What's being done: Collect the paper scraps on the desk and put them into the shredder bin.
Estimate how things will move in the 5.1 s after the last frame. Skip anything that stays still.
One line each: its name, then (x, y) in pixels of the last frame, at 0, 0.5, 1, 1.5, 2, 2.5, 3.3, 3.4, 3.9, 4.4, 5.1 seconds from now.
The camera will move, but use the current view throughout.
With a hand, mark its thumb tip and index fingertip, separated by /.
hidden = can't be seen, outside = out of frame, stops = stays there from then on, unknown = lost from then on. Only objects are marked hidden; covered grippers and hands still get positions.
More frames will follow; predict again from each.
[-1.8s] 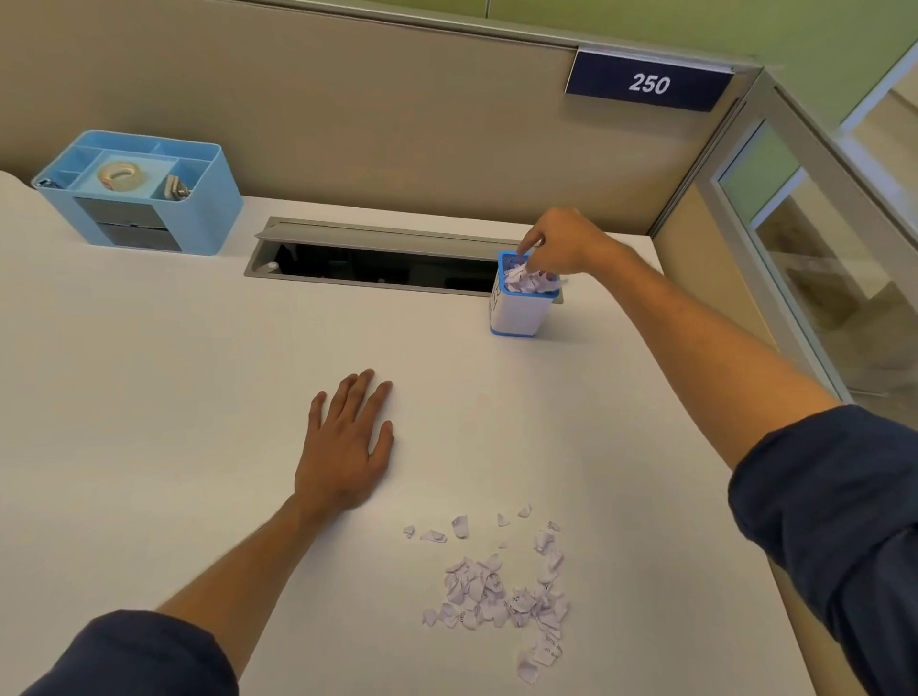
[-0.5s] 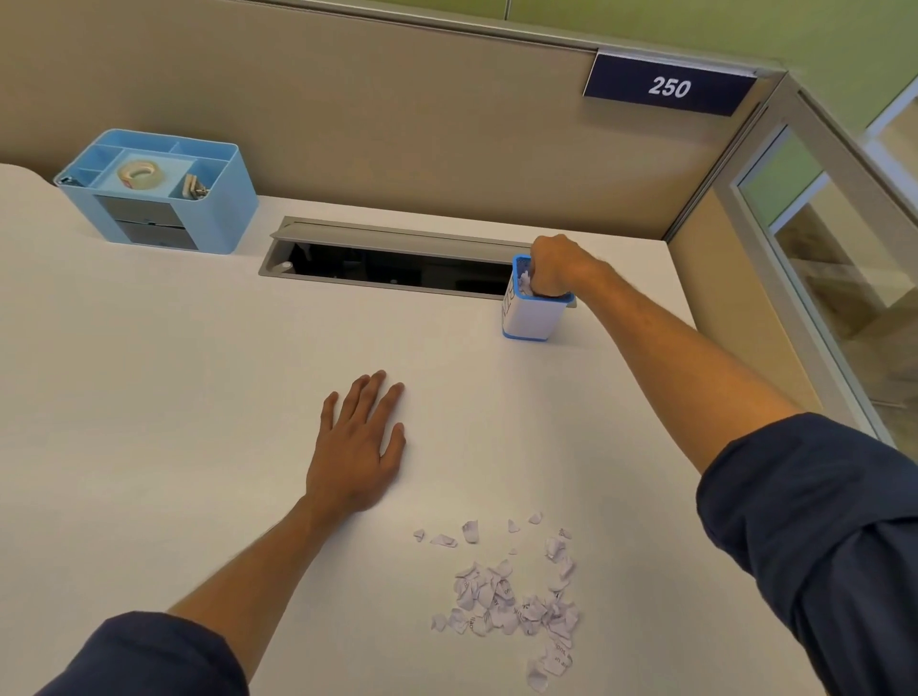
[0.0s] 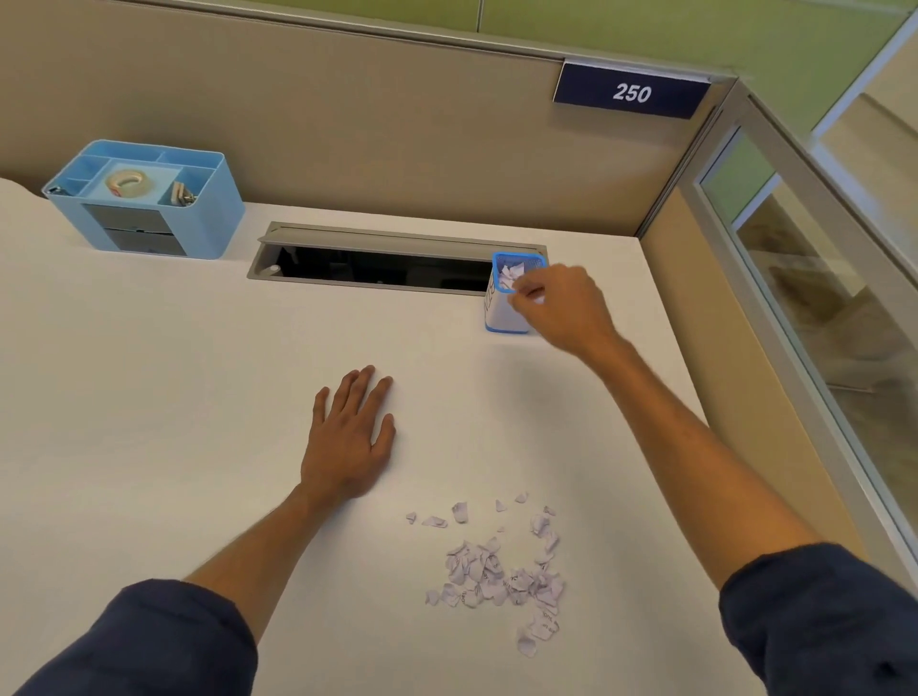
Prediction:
bunch of paper scraps: (502, 578) (477, 578) (469, 564) (468, 561) (444, 547) (452, 537) (464, 551) (461, 548) (460, 557) (506, 491) (518, 271)
right hand: (517, 308)/(516, 301) (427, 529)/(449, 456) (480, 556)/(486, 520) (453, 558)/(501, 486) (403, 561)/(464, 479) (434, 548)/(439, 522) (454, 581)/(461, 491) (456, 569)/(452, 504) (474, 565)/(467, 559) (494, 472)/(491, 464) (522, 244)/(524, 247)

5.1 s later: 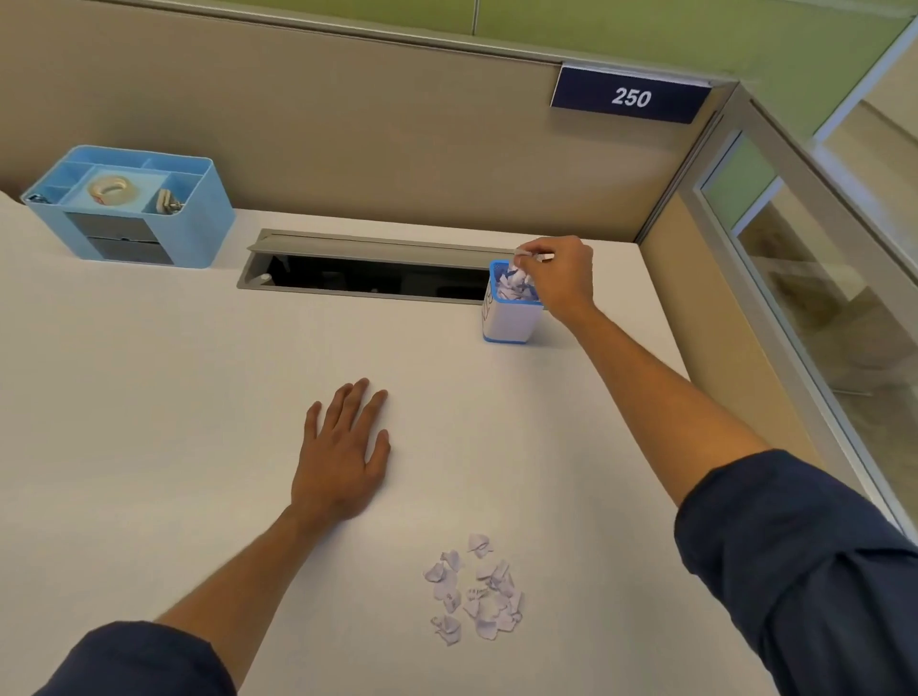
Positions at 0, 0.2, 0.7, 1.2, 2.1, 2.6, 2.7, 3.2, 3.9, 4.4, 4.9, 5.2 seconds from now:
bunch of paper scraps: (478, 593) (478, 593) (478, 593) (478, 593) (478, 593) (478, 593) (478, 593) (478, 593) (474, 585) (451, 572) (453, 587) (481, 556)
right hand: (520, 253)/(522, 256) (503, 269)/(511, 268) (525, 268)/(532, 254) (527, 288)/(537, 277) (507, 294)/(510, 280) (529, 259)/(526, 250) (528, 271)/(526, 271) (467, 599)/(516, 498) (454, 609)/(468, 546) (462, 594)/(438, 571) (458, 600)/(464, 601) (480, 561)/(476, 557)

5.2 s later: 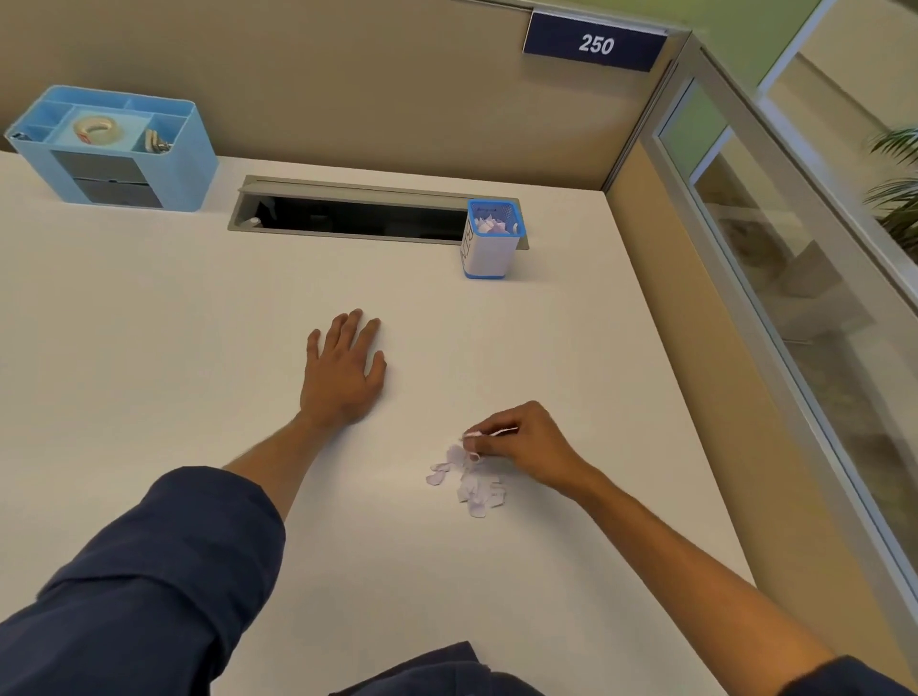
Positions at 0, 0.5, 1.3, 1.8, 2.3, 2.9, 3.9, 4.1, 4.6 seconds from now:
bunch of paper scraps: (472, 443) (529, 269) (495, 223) hidden hidden hidden hidden hidden hidden
bunch of paper scraps: (475, 488) (475, 488) (475, 488) (475, 488) (475, 488) (460, 471) (461, 469) (485, 410) (498, 217)
right hand: (471, 442)/(468, 442) (527, 258)/(524, 255) (495, 206)/(495, 203) (504, 188)/(494, 195) (477, 430)/(480, 400) (461, 490)/(467, 459) (454, 456)/(449, 456) (474, 388)/(471, 384) (500, 198)/(501, 201)

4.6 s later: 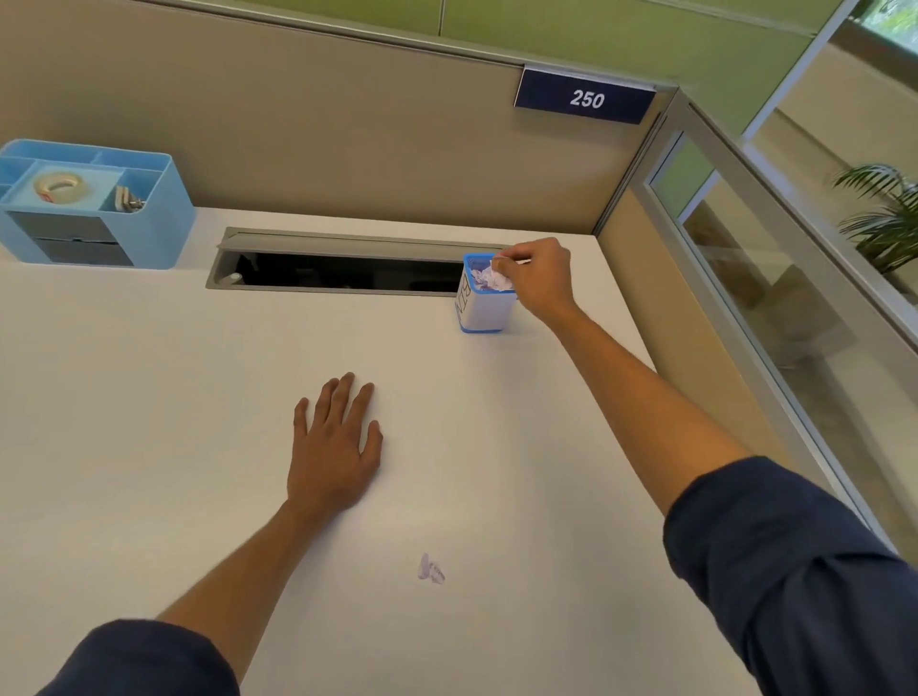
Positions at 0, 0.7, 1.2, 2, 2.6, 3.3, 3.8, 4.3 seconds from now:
small paper scrap: (430, 570) (430, 570) (430, 570) (436, 565) (468, 483) (501, 396) (503, 262) hidden
right hand: (499, 256)/(500, 258) (495, 252)/(494, 253) (468, 487)/(469, 472) (446, 569)/(434, 575) (513, 552)/(515, 561) (502, 391)/(507, 387) (512, 257)/(504, 262) (507, 275)/(515, 261)

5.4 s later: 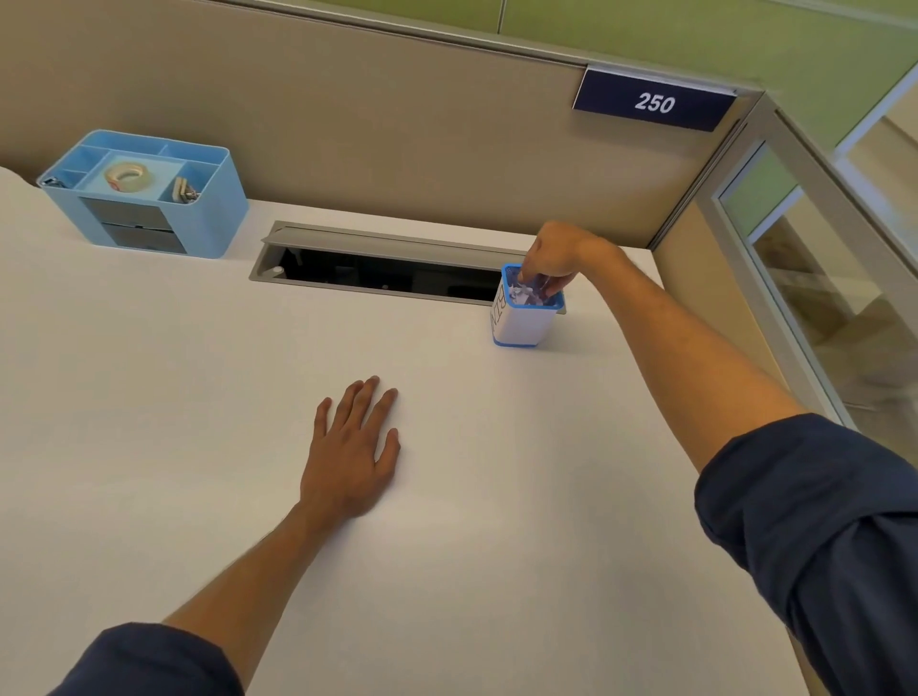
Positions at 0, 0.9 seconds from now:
right hand: (523, 279)/(534, 278) (495, 304)/(545, 266)

